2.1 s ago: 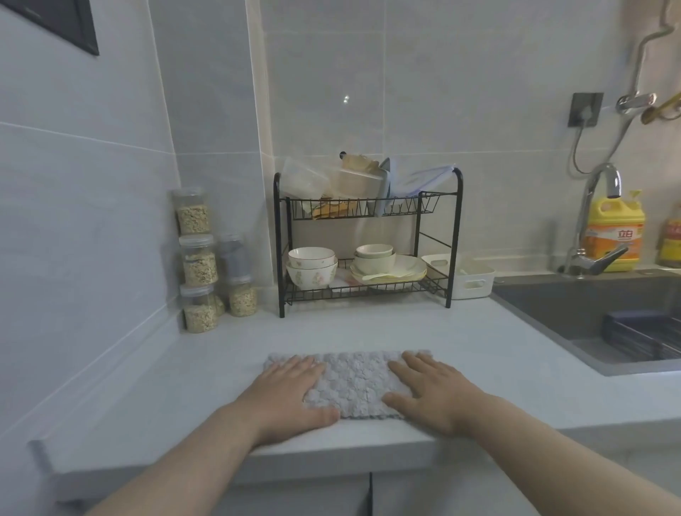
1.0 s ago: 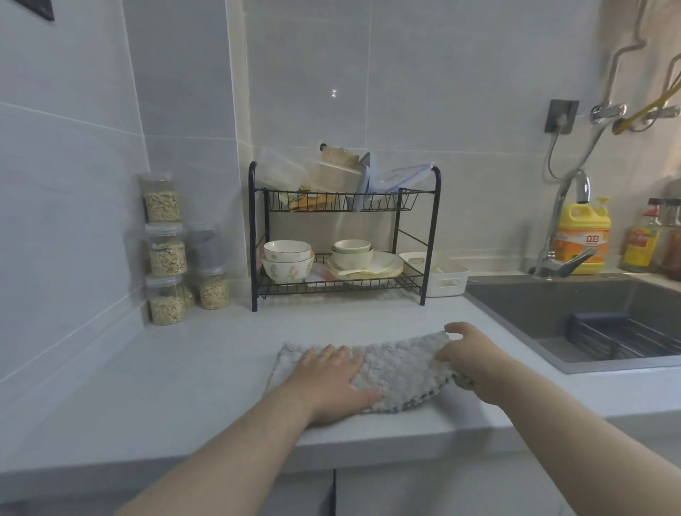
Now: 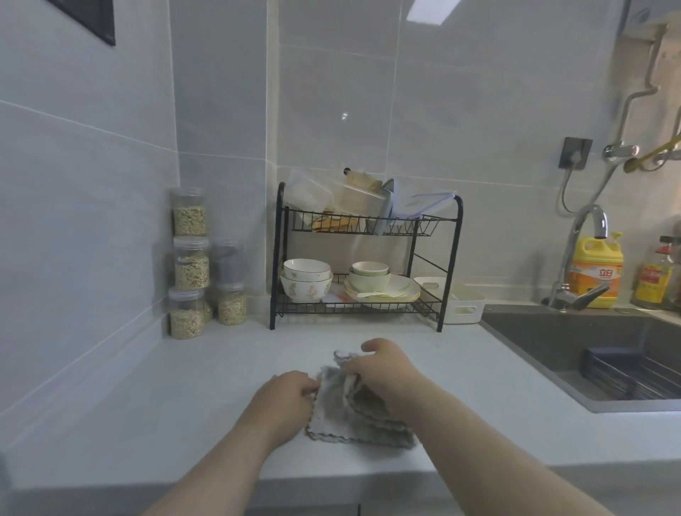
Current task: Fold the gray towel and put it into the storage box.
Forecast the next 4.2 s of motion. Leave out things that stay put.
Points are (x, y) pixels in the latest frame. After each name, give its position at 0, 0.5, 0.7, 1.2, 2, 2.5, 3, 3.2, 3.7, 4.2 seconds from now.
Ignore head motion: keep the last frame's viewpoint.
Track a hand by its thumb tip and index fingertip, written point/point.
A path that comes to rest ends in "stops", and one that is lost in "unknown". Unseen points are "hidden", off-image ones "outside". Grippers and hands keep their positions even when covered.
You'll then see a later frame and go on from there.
gray textured towel: (353, 410) (350, 406) (344, 405) (356, 400) (383, 377) (385, 371) (386, 370) (386, 370) (386, 380) (383, 372)
left hand: (304, 396)/(325, 391) (307, 379)/(323, 384) (334, 379)/(345, 356) (343, 367)/(330, 334) (352, 375)/(355, 364) (361, 378)/(357, 361) (366, 374)/(366, 355) (355, 382)/(365, 357) (364, 395)/(361, 342) (366, 395)/(365, 365)
right hand: (347, 359)/(361, 340) (355, 349)/(355, 335) (359, 403)/(357, 375) (383, 395)/(394, 394) (408, 371)/(410, 361) (410, 384)/(406, 361) (411, 370)/(409, 365) (413, 387)/(403, 362) (414, 399)/(413, 346) (415, 401)/(404, 376)

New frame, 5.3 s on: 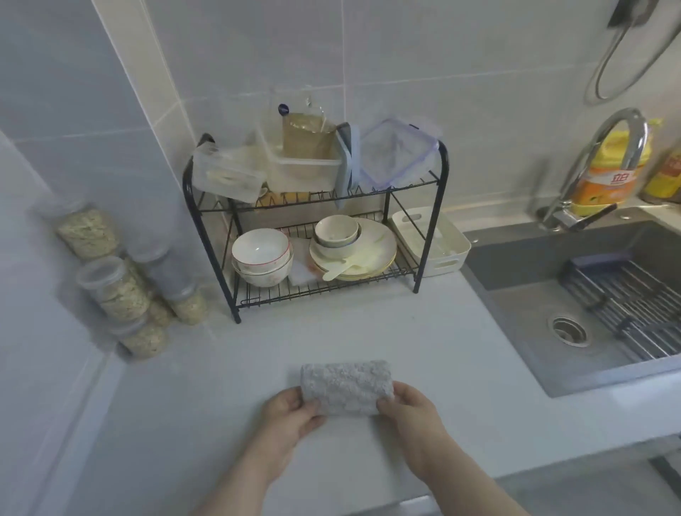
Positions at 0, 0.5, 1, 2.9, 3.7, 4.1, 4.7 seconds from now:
gray textured towel: (347, 387) outside hidden hidden hidden outside outside
left hand: (320, 408)/(328, 397) outside/(638, 290) unknown
right hand: (374, 410)/(371, 394) outside unknown

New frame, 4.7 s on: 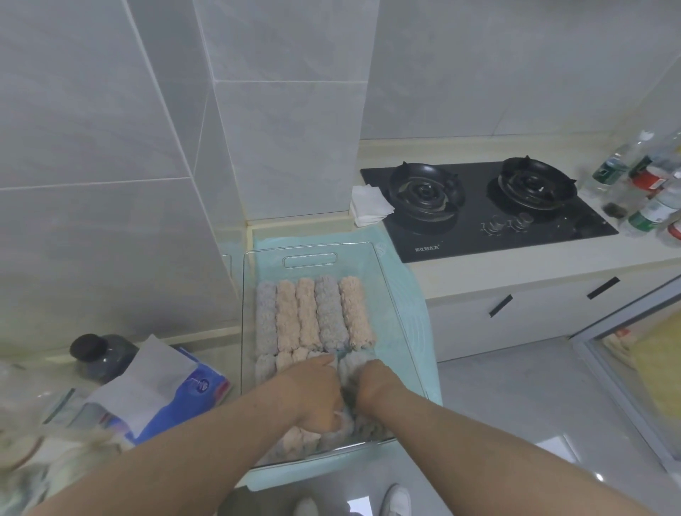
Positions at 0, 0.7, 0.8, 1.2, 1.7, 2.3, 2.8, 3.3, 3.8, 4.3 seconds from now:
gray textured towel: (356, 388) (370, 402) (370, 401) (371, 396) (370, 389) (370, 389) (371, 389) (371, 399) (370, 393) (382, 384)
left hand: (346, 415)/(322, 412) (368, 416)/(344, 401) (371, 421)/(349, 394) (358, 409)/(344, 408) (359, 427)/(351, 400) (355, 430)/(351, 422) (347, 419)/(351, 405) (312, 378)/(315, 380) (285, 397)/(282, 408) (297, 415)/(338, 408)
right hand: (355, 382)/(359, 378) (360, 377)/(346, 381) (357, 374)/(344, 381) (355, 370)/(344, 377) (378, 344)/(361, 359) (384, 343)/(361, 369) (374, 340)/(350, 367) (347, 371)/(342, 380) (363, 389)/(361, 389) (373, 392)/(330, 376)

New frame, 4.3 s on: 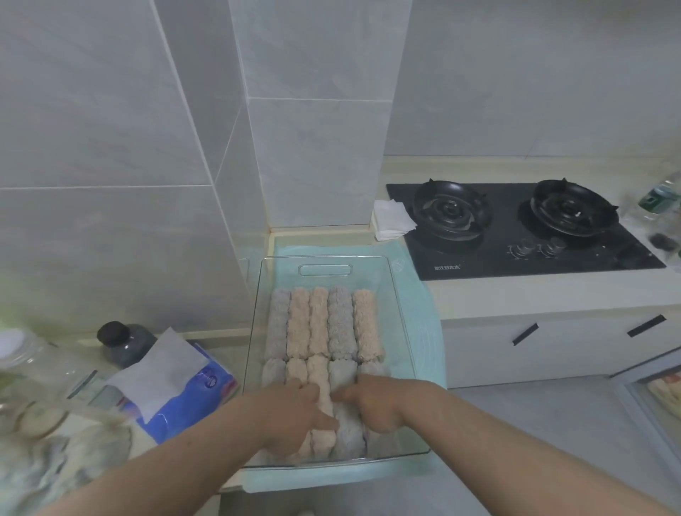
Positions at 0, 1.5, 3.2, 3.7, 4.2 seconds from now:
left hand: (295, 422)/(338, 420) (307, 353)/(320, 336) (297, 402)/(295, 390) (304, 366)/(301, 342) (320, 404)/(313, 331)
right hand: (373, 408)/(332, 387) (358, 348)/(343, 332) (359, 386)/(368, 392) (347, 361)/(353, 347) (342, 377)/(349, 332)

